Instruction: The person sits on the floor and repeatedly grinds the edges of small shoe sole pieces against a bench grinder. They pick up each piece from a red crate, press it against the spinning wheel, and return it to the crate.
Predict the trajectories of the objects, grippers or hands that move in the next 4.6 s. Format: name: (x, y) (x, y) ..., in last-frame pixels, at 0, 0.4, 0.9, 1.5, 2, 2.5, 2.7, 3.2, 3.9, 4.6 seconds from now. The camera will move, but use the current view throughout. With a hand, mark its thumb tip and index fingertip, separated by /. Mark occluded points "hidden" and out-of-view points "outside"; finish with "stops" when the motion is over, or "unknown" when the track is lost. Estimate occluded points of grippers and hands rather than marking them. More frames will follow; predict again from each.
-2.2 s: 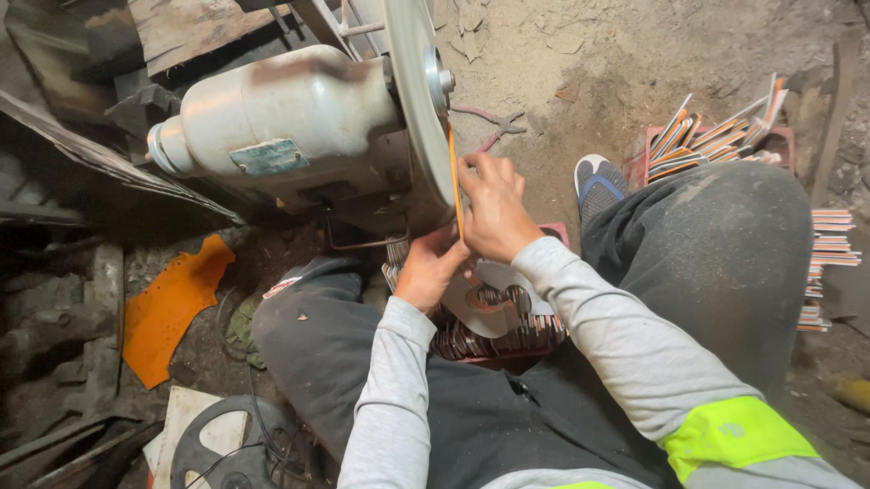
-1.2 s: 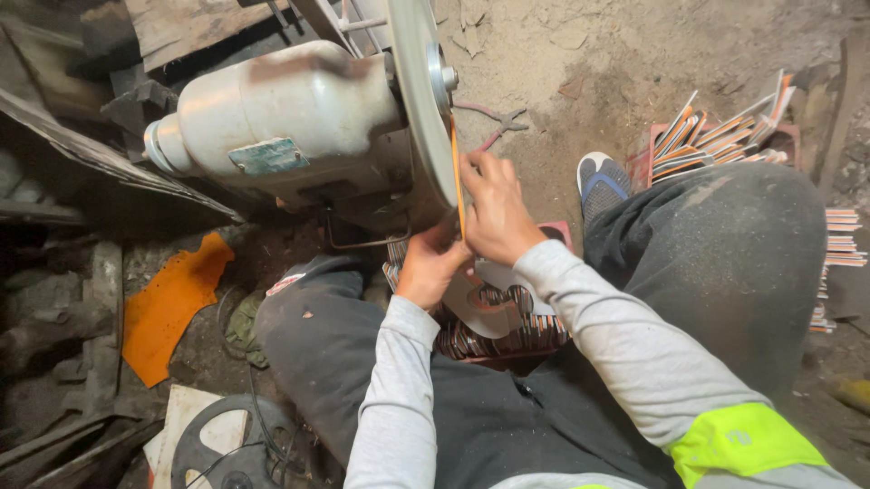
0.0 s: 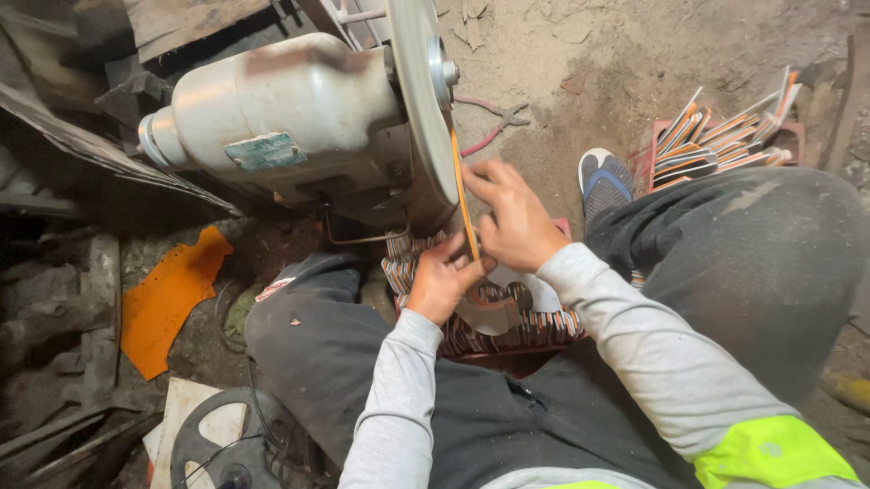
orange and grey curved sole piece: (462, 198) (486, 206) (456, 158) (505, 240) (475, 194) (463, 186) (478, 216) (466, 180) (479, 213) (475, 235)
left hand: (492, 264)/(485, 230) (502, 275)/(481, 240) (477, 218)/(475, 202) (540, 298)/(514, 269) (499, 250)/(492, 227) (489, 238)/(487, 220) (499, 263)/(483, 240) (490, 236)/(490, 216) (497, 261)/(481, 228) (479, 287)/(451, 251)
right hand: (491, 215)/(463, 170) (514, 228)/(491, 197) (483, 190)/(461, 139) (525, 246)/(512, 214) (495, 182)/(472, 163) (496, 197)/(462, 160) (513, 209)/(479, 193) (494, 192)/(464, 162) (499, 218)/(477, 191) (519, 242)/(492, 223)

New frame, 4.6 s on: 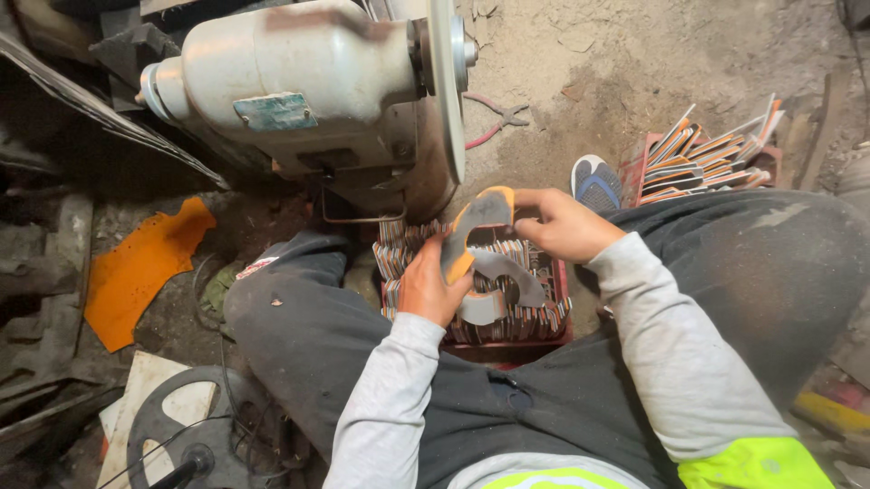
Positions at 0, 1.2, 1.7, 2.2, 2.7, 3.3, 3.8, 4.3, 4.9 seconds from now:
orange and grey curved sole piece: (472, 221) (503, 264) (494, 263) (493, 260) (493, 206) (466, 169) (483, 228) (494, 230) (498, 268)
left hand: (471, 273)/(446, 236) (454, 278)/(448, 245) (463, 282)/(453, 251) (472, 283)/(459, 250) (505, 262)/(491, 226) (481, 226)/(485, 202) (471, 287)/(466, 248) (500, 292)/(476, 251) (462, 303)/(467, 290)
right hand: (515, 230)/(490, 210) (536, 274)/(525, 264) (507, 277)/(509, 259) (509, 276)/(509, 249) (500, 206)/(496, 191) (485, 190)/(467, 146) (512, 249)/(495, 234) (506, 232)/(502, 213) (506, 262)/(509, 245)

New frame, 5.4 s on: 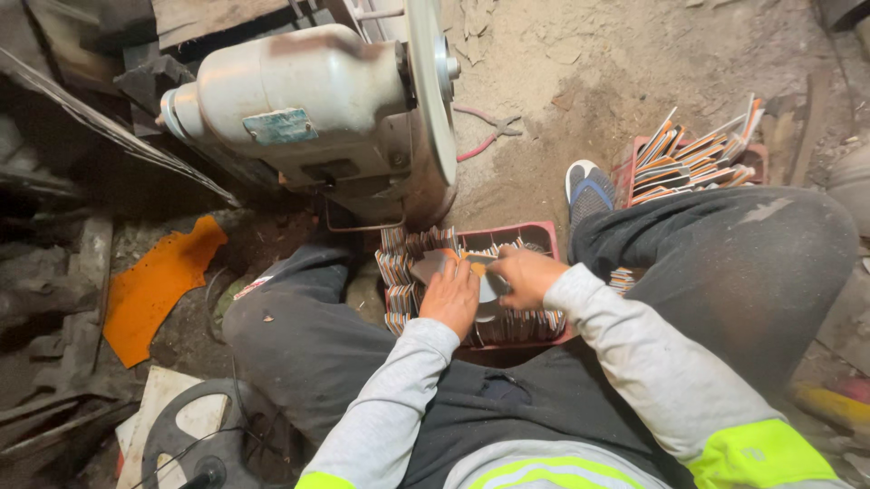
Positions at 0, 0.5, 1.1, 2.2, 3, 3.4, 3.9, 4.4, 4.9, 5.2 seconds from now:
orange and grey curved sole piece: (492, 276) (518, 275) stops
white curved sole piece: hidden (504, 259) (493, 195) (468, 163) (461, 145) (473, 183) (466, 138) (483, 192) (467, 133) (471, 180)
left hand: (470, 298)/(469, 285) (468, 273)/(467, 265) (494, 257)/(496, 237) (481, 231)/(479, 208) (477, 205)/(478, 201) (489, 251)/(483, 226) (475, 197)/(479, 196) (491, 260)/(475, 227) (474, 191)/(476, 195) (480, 249)/(480, 234)
right hand: (504, 299)/(495, 277) (541, 256)/(537, 246) (497, 187)/(503, 146) (481, 182)/(467, 148) (481, 170)/(463, 131) (497, 203)/(473, 173) (484, 164)/(467, 125) (510, 210)/(481, 186) (482, 166)/(466, 119) (488, 215)/(464, 168)

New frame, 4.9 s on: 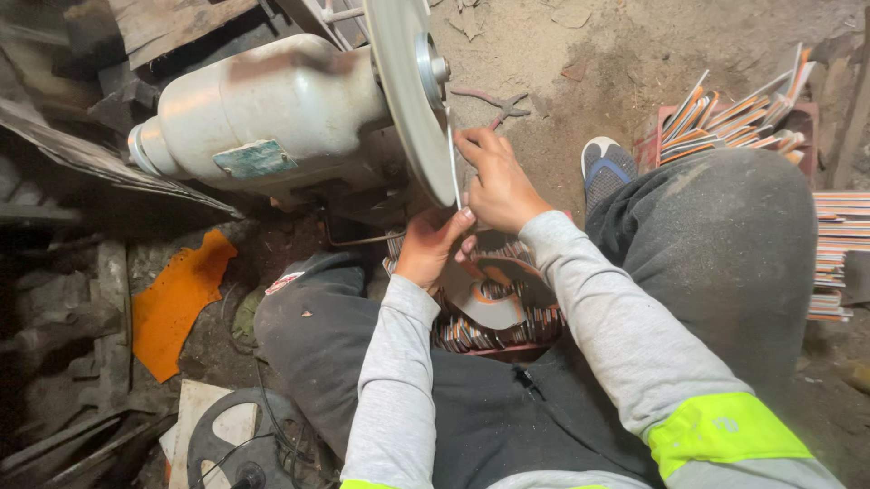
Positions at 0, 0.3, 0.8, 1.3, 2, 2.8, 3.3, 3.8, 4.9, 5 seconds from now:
white curved sole piece: (453, 163) (461, 216) (505, 254) (465, 194) (458, 215) (457, 208) (464, 213) (455, 218) (452, 236) (452, 220)
left hand: (471, 211)/(475, 212) (484, 273)/(483, 254) (510, 291)/(474, 265) (504, 251)/(483, 209) (494, 269)/(475, 234) (492, 266)/(486, 231) (502, 272)/(472, 223) (495, 278)/(487, 239) (482, 288)/(443, 245) (486, 279)/(464, 235)
right hand: (479, 181)/(457, 134) (489, 235)/(459, 187) (533, 231)/(519, 211) (481, 173)/(463, 163) (491, 212)/(463, 192) (485, 212)/(455, 184) (482, 212)/(467, 192) (479, 218)/(453, 188) (485, 235)/(467, 220) (467, 224)/(452, 205)

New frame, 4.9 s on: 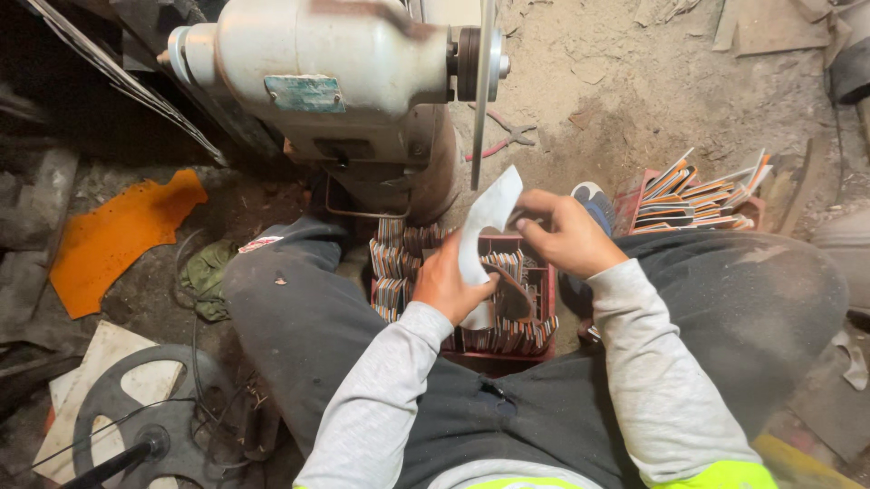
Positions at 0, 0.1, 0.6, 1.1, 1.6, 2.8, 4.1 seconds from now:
white curved sole piece: (483, 221) (489, 206) (481, 226) (517, 257) (498, 278) hidden hidden
bunch of orange and white sole pieces: hidden hidden hidden hidden hidden (458, 291) (528, 412)
white curved sole piece: hidden hidden hidden hidden hidden (465, 290) (538, 408)
left hand: (495, 278)/(469, 229) (506, 269)/(492, 224) (503, 287)/(479, 238) (519, 321)/(504, 265) (480, 298)/(466, 262) (450, 269)/(448, 247) (498, 358)/(496, 299)
right hand: (519, 227)/(503, 209) (506, 212)/(495, 191) (520, 232)/(496, 211) (522, 258)/(512, 239) (517, 281)/(514, 269) (473, 337)/(470, 297) (542, 398)/(521, 378)

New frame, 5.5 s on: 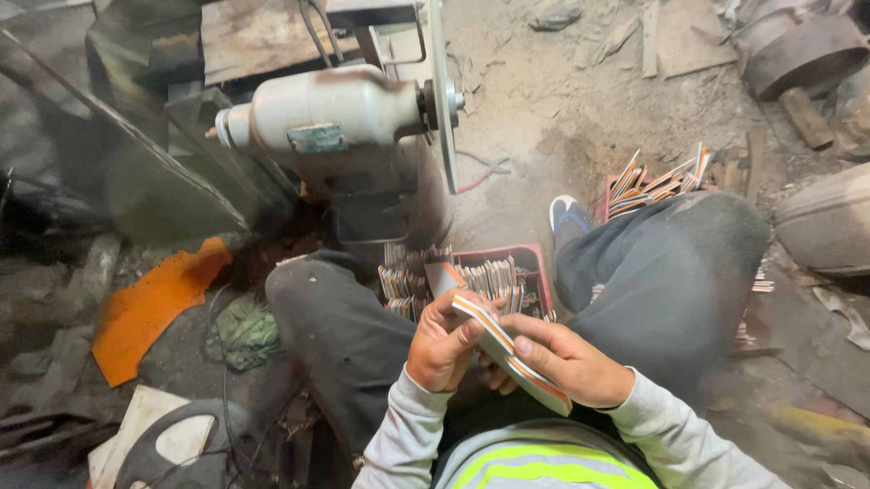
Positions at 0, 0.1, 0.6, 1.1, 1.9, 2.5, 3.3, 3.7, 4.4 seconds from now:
bunch of orange and white sole pieces: (506, 349) (506, 346) (492, 357) (461, 339) (461, 260) (460, 260) (459, 261) (453, 256) (459, 286)
white curved sole piece: (511, 345) (511, 342) (513, 346) (516, 265) (469, 179) (470, 178) (477, 177) (466, 177) (481, 226)
left hand: (476, 324)/(483, 314) (475, 314)/(487, 302) (485, 311)/(497, 291) (492, 298)/(470, 275) (490, 213)/(487, 197) (485, 210)/(483, 206) (496, 216)/(491, 199) (480, 208)/(479, 205) (504, 263)/(477, 226)
right hand: (523, 341)/(482, 337) (515, 339)/(482, 334) (524, 322)/(504, 335) (529, 252)/(522, 247) (488, 182)/(473, 165) (484, 185)/(470, 165) (491, 188)/(477, 167) (479, 187)/(466, 165) (504, 216)/(487, 202)

